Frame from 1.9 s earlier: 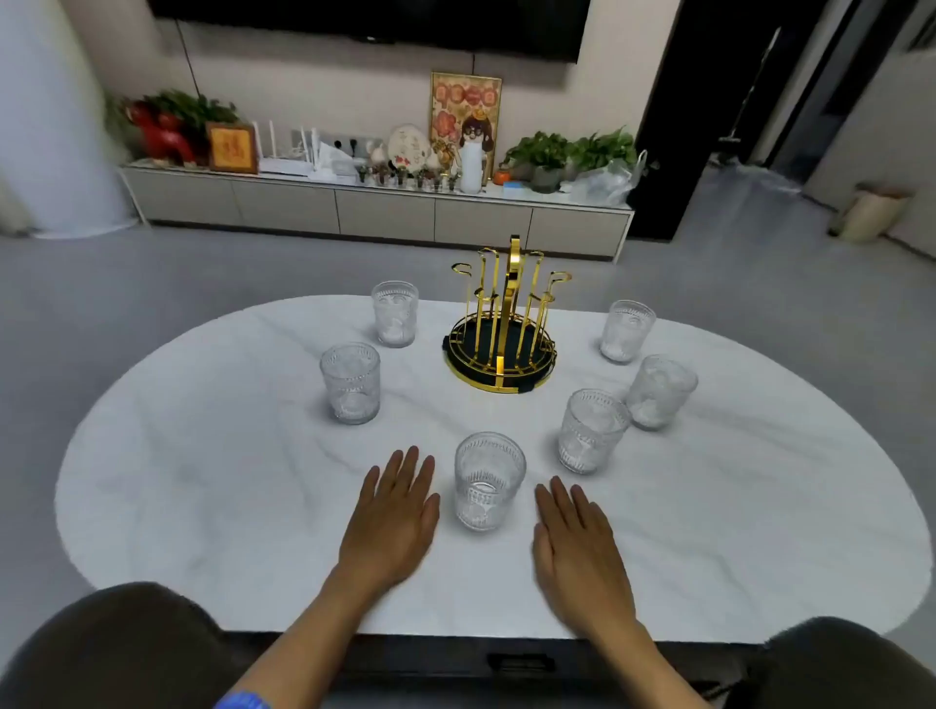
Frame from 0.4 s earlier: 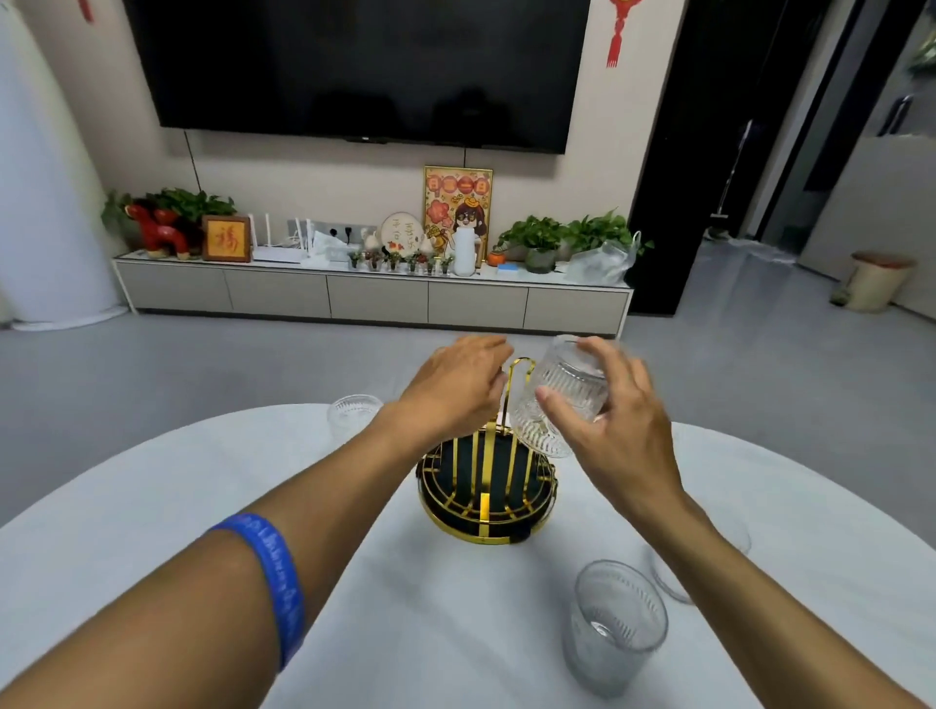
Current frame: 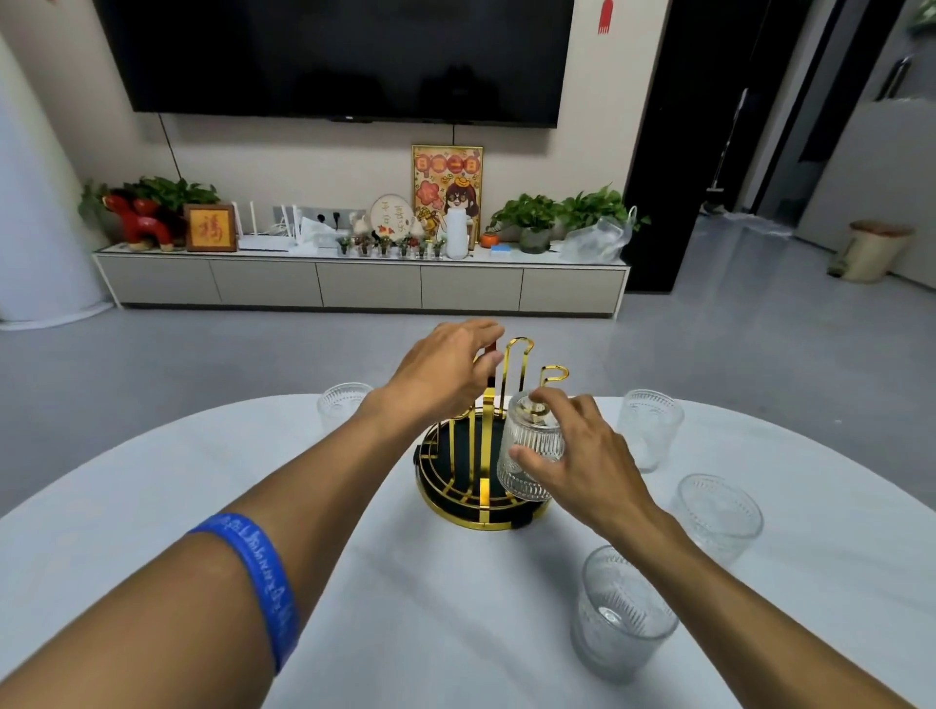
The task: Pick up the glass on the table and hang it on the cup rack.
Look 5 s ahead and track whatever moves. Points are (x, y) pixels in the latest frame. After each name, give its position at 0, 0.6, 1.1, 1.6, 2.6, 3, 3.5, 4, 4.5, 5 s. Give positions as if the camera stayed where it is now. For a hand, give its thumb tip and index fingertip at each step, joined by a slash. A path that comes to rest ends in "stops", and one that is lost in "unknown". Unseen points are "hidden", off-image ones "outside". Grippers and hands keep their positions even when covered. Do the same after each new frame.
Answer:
clear ribbed glass: (623, 613) (623, 613) (623, 613) (630, 566) (570, 382) (567, 399) stops
clear ribbed glass: (712, 525) (712, 525) (712, 525) (712, 525) (712, 525) (712, 525) (708, 537) (581, 494) (417, 418) (440, 397)
left hand: (499, 351)/(500, 321) (551, 483)/(559, 439) (673, 670)/(632, 537) (696, 646)/(632, 500) (501, 345)/(502, 316) (503, 348)/(501, 324) (585, 505)/(586, 440) (546, 485)/(542, 480) (405, 406)/(368, 375) (469, 400)/(418, 339)
right hand: (513, 447)/(531, 397) (593, 452)/(609, 408) (679, 568)/(672, 562) (669, 526)/(626, 582) (556, 394)/(562, 344) (554, 420)/(557, 363) (683, 548)/(714, 486) (607, 530)/(624, 445) (510, 380)/(503, 329) (522, 399)/(489, 331)

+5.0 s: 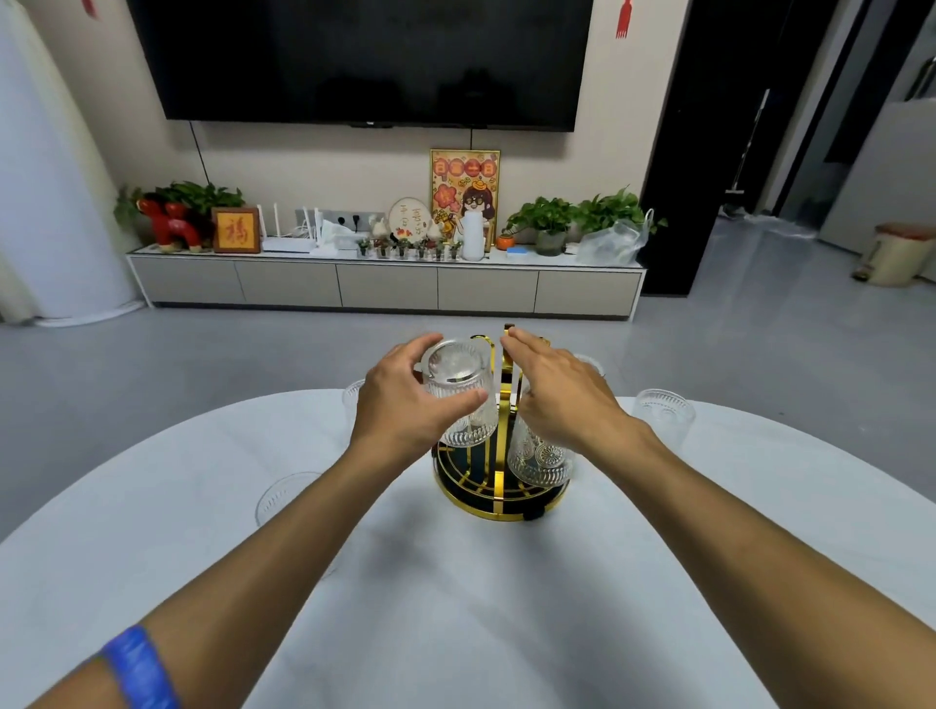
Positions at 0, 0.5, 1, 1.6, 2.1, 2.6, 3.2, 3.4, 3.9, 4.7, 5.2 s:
clear ribbed glass: (459, 390) (465, 436) stops
clear ribbed glass: (292, 512) (292, 512) (298, 540) (323, 572) (321, 472) (423, 328) (446, 372) (444, 379) (437, 387) stops
clear ribbed glass: (355, 401) (355, 401) (355, 401) (355, 401) (355, 401) (355, 401) (355, 401) (355, 401) (376, 414) (347, 323) (554, 322)
left hand: (486, 393)/(439, 336) (492, 432)/(449, 377) (352, 535)/(318, 453) (378, 558)/(327, 500) (420, 483)/(357, 388) (457, 350)/(414, 286) (444, 401)/(440, 341) (443, 409)/(438, 348) (376, 417)/(366, 355) (376, 337)/(317, 281) (546, 351)/(523, 283)
right hand: (537, 394)/(505, 329) (534, 398)/(505, 334) (507, 524)/(459, 468) (427, 515)/(398, 517) (462, 407)/(462, 376) (495, 351)/(507, 336) (498, 355)/(505, 336) (498, 356)/(504, 333) (499, 409)/(493, 398) (482, 386)/(476, 381) (582, 291)/(568, 314)

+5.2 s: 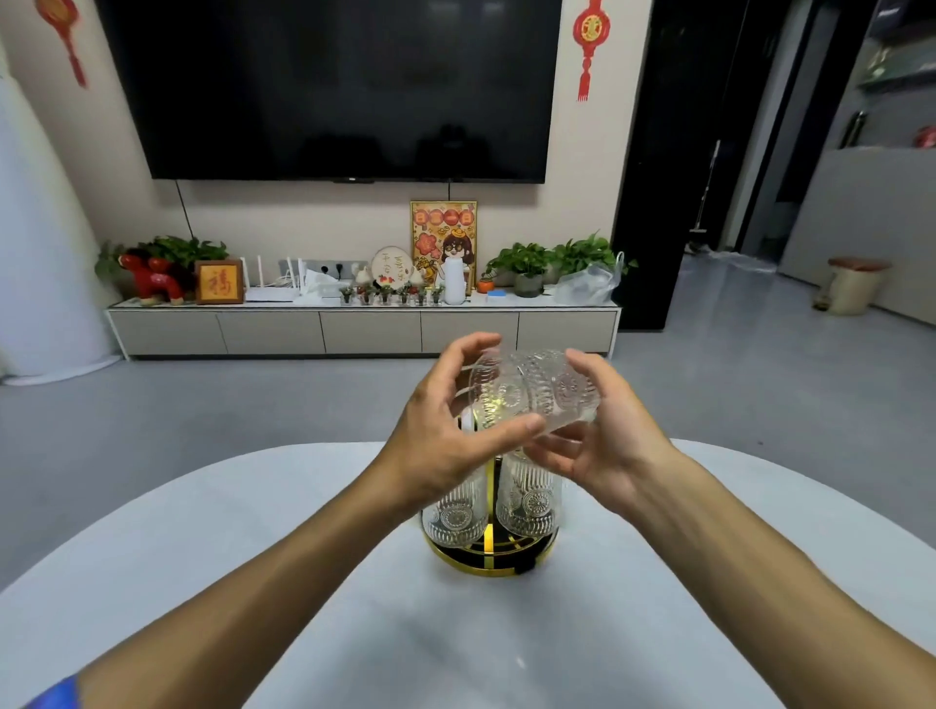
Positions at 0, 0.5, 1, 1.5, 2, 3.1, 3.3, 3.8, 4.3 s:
clear ribbed glass: (532, 390) (541, 350) (516, 388) (516, 405) (525, 395) stops
clear ribbed glass: (633, 472) (633, 472) (633, 472) (633, 472) (640, 467) (587, 489) (523, 456) (410, 346) (460, 376)
left hand: (527, 412)/(503, 345) (495, 391)/(494, 372) (496, 392)/(495, 378) (497, 391)/(494, 377) (596, 526)/(617, 491) (589, 553)/(557, 506) (495, 469)/(471, 446) (432, 330)/(383, 304) (484, 372)/(448, 337)
right hand: (558, 351)/(546, 371) (530, 335)/(555, 312) (501, 392)/(519, 363) (503, 414)/(524, 383) (628, 428)/(632, 423) (635, 481)/(632, 489) (575, 466)/(567, 468) (485, 412)/(488, 389) (490, 415)/(491, 382)

